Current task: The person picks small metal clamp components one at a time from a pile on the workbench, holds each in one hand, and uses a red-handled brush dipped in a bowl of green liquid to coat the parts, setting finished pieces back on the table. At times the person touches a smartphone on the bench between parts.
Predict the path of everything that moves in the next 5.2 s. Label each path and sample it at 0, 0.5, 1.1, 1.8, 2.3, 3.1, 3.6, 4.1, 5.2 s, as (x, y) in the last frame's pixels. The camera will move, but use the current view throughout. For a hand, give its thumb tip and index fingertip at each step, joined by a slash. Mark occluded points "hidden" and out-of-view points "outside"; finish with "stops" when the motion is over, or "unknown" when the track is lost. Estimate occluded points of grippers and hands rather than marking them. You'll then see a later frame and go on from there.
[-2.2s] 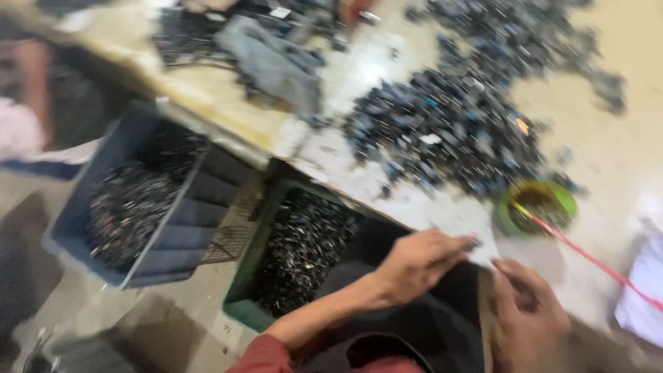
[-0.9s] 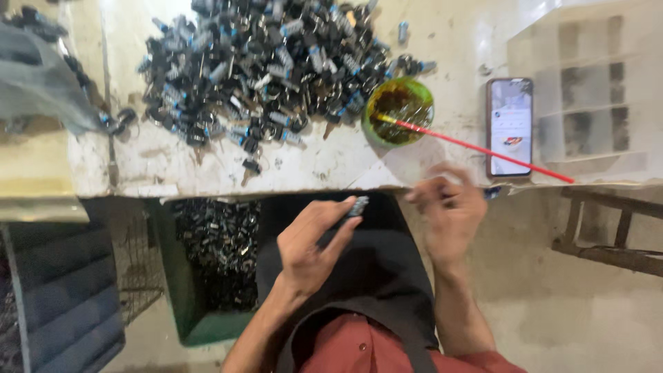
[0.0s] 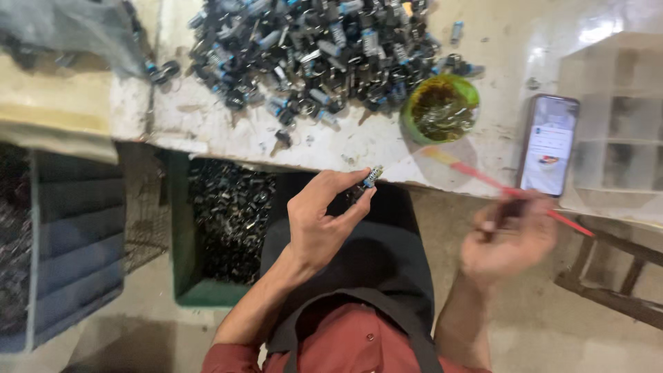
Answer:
red-handled brush: (508, 191) (504, 153) hidden hidden hidden (536, 192) (515, 154) stops
grey lock cylinder with black keys: hidden hidden (364, 193) (390, 210) (363, 199) (357, 190) hidden hidden hidden
grey lock cylinder with black keys: hidden hidden hidden hidden hidden (283, 127) (290, 130) (297, 133) (368, 207)
left hand: (361, 192)/(354, 170) (308, 150)/(321, 127) (356, 205)/(351, 186) (369, 222)/(375, 208) (367, 216)/(358, 191) (349, 202)/(340, 182) (297, 135)/(280, 120) (297, 148)/(289, 126) (358, 205)/(370, 214)
right hand: (548, 204)/(522, 197) (398, 177)/(415, 150) (405, 211)/(405, 207) (393, 213)/(407, 214) (513, 190)/(495, 190) (567, 216)/(536, 204) (364, 186)/(381, 150) (386, 189)/(384, 181) (530, 175)/(524, 164)

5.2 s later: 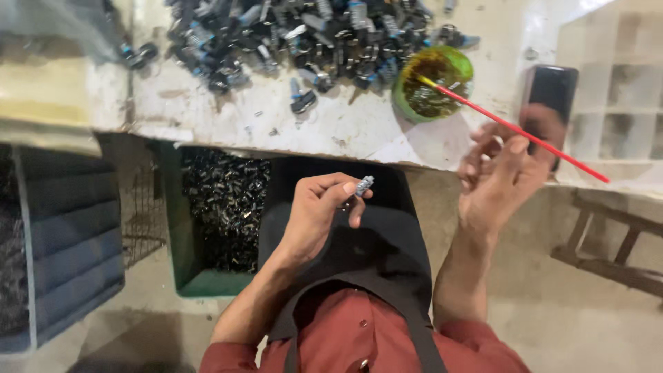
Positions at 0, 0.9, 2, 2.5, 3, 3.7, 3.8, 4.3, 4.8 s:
red-handled brush: (513, 128) (507, 136) (507, 135) (507, 135) (507, 135) (470, 175) (486, 174) (499, 130) (499, 130)
grey lock cylinder with black keys: (299, 96) (299, 96) (342, 148) (381, 187) (365, 185) (364, 161) (365, 159) hidden hidden
left hand: (351, 186)/(364, 195) (240, 180)/(232, 176) (339, 161)/(340, 136) (368, 186)/(387, 193) (356, 182)/(372, 190) (352, 155)/(370, 164) (350, 157)/(368, 164) (210, 165)/(208, 150) (284, 135)/(287, 123)
right hand: (528, 147)/(521, 135) (492, 143)/(501, 134) (382, 173)/(384, 163) (396, 184)/(403, 178) (485, 153)/(503, 138) (527, 191)/(503, 187) (542, 192)/(516, 186) (502, 141)/(534, 133) (508, 123)/(566, 126)

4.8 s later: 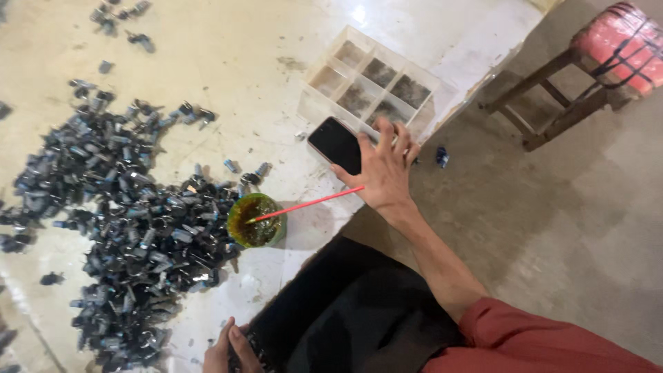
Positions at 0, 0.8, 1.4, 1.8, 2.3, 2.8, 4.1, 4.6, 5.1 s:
red-handled brush: (306, 204) (306, 204) (306, 204) (306, 204) (306, 204) (306, 204) (306, 204) (306, 204) (317, 196)
grey lock cylinder with black keys: hidden hidden hidden (203, 311) (211, 292) (250, 311) (281, 300) (296, 291) (263, 306)
left hand: (235, 322)/(232, 310) (236, 334)/(230, 325) (226, 277)/(213, 267) (228, 303)/(207, 289) (215, 291)/(198, 286) (254, 322)/(240, 307) (293, 306)/(268, 299) (296, 309)/(273, 307) (273, 310)/(254, 303)
right hand: (334, 170)/(361, 138) (408, 101)/(395, 84) (410, 95)/(408, 92) (293, 262)/(282, 262) (285, 258)/(271, 256) (306, 240)/(301, 238) (306, 266)/(301, 263) (313, 281)/(311, 273) (335, 183)/(327, 189)

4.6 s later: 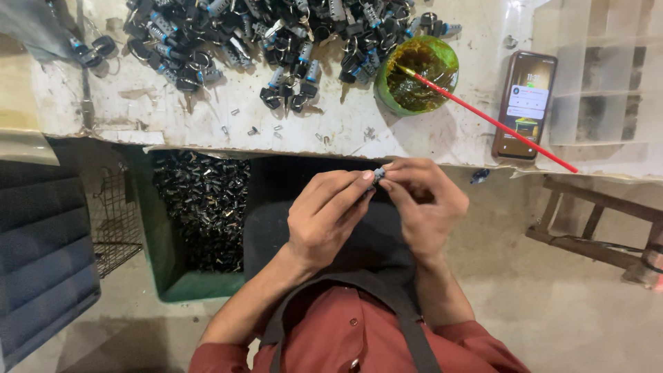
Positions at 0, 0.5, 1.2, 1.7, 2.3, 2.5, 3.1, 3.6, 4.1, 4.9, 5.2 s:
red-handled brush: (488, 119) (507, 127) (480, 126) (481, 123) (481, 123) (481, 123) (482, 128) (460, 169) (486, 115) stops
grey lock cylinder with black keys: (377, 176) (342, 158) (260, 164) hidden hidden hidden hidden hidden hidden hidden hidden
grey lock cylinder with black keys: (310, 79) (310, 79) (310, 79) (322, 92) (367, 172) (372, 175) (362, 163) (351, 157) hidden hidden hidden
grey lock cylinder with black keys: (273, 87) (273, 87) (273, 87) (267, 81) (272, 85) (272, 85) (272, 85) (272, 85) (272, 85) (294, 158) (291, 155)
left hand: (369, 192)/(366, 173) (346, 171)/(339, 148) (273, 173)/(259, 156) (309, 107)/(299, 92) (360, 183)/(355, 165) (363, 187)/(359, 175) (354, 178)/(351, 154) (350, 172)/(340, 149) (274, 136)/(270, 112) (304, 163)/(296, 142) (293, 165)/(298, 142)
right hand: (386, 180)/(395, 174) (530, 133)/(506, 127) (500, 142)/(493, 132) (373, 172)/(380, 145) (377, 182)/(383, 172) (379, 182)/(386, 172) (506, 142)/(493, 131) (512, 178)/(488, 177) (391, 160)/(398, 151) (370, 167)/(372, 147) (373, 163)/(375, 154)

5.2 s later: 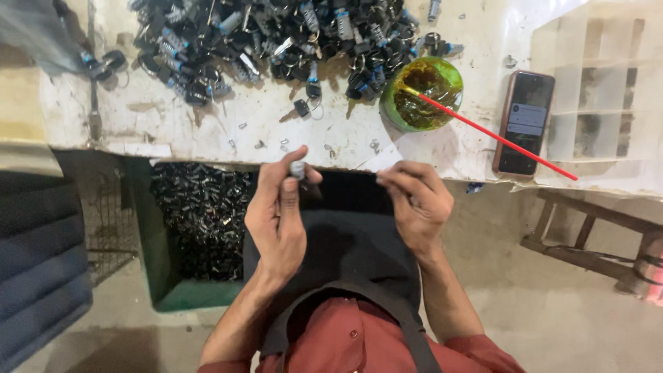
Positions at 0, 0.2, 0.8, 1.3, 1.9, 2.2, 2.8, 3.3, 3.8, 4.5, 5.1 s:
red-handled brush: (488, 133) (488, 133) (488, 133) (488, 133) (488, 133) (488, 133) (486, 168) (518, 175) (493, 130) stops
grey lock cylinder with black keys: (298, 169) (335, 184) (345, 181) (328, 175) (363, 196) (367, 192) (354, 173) (350, 178) hidden hidden hidden
grey lock cylinder with black keys: (313, 82) (313, 82) (313, 82) (313, 82) (313, 82) (313, 82) (313, 82) (313, 82) (313, 82) (326, 156) (374, 196)
left hand: (299, 178)/(304, 155) (331, 191)/(330, 168) (345, 196)/(338, 169) (326, 187)/(319, 163) (363, 208)/(355, 188) (360, 206)/(356, 189) (355, 185)/(346, 165) (345, 187)/(333, 165) (315, 115)/(295, 95) (324, 164)/(316, 145) (360, 198)/(374, 201)
right hand: (377, 176)/(379, 168) (379, 166)/(380, 158) (379, 150)/(384, 154) (354, 182)/(358, 155) (376, 191)/(382, 185) (376, 196)/(385, 191) (532, 178)/(504, 174) (542, 182)/(511, 177) (371, 189)/(383, 162) (390, 165)/(393, 158) (385, 197)/(392, 190)

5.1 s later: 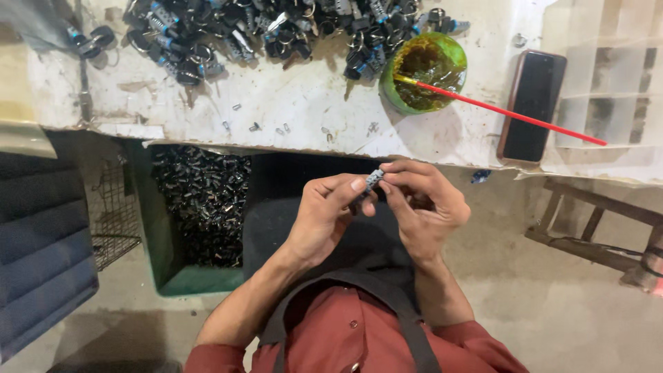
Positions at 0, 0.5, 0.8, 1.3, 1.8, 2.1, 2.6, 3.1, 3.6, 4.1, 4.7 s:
red-handled brush: (500, 111) (499, 111) (477, 165) (466, 182) (489, 122) (491, 116) (491, 116) (491, 116) (491, 116) (491, 116) (455, 173)
grey lock cylinder with black keys: (373, 180) (360, 174) (354, 160) (357, 160) hidden hidden hidden hidden hidden hidden hidden
grey lock cylinder with black keys: hidden hidden hidden hidden hidden hidden (294, 106) (380, 188) (385, 190) (367, 181) (351, 161)
left hand: (359, 183)/(374, 186) (346, 170)/(366, 181) (338, 157)/(360, 166) (341, 156)/(362, 165) (204, 172)/(211, 165) (341, 102)/(335, 73) (293, 126)/(302, 101) (367, 196)/(374, 182) (367, 186)/(386, 188) (353, 180)/(367, 180) (334, 162)/(346, 172)
right hand: (385, 182)/(393, 175) (506, 125)/(509, 110) (512, 170)/(497, 162) (494, 187)/(485, 184) (458, 133)/(465, 124) (364, 169)/(380, 134) (370, 170)/(373, 146) (398, 184)/(398, 180) (398, 188)/(406, 185) (475, 146)/(487, 131) (501, 180)/(479, 177)

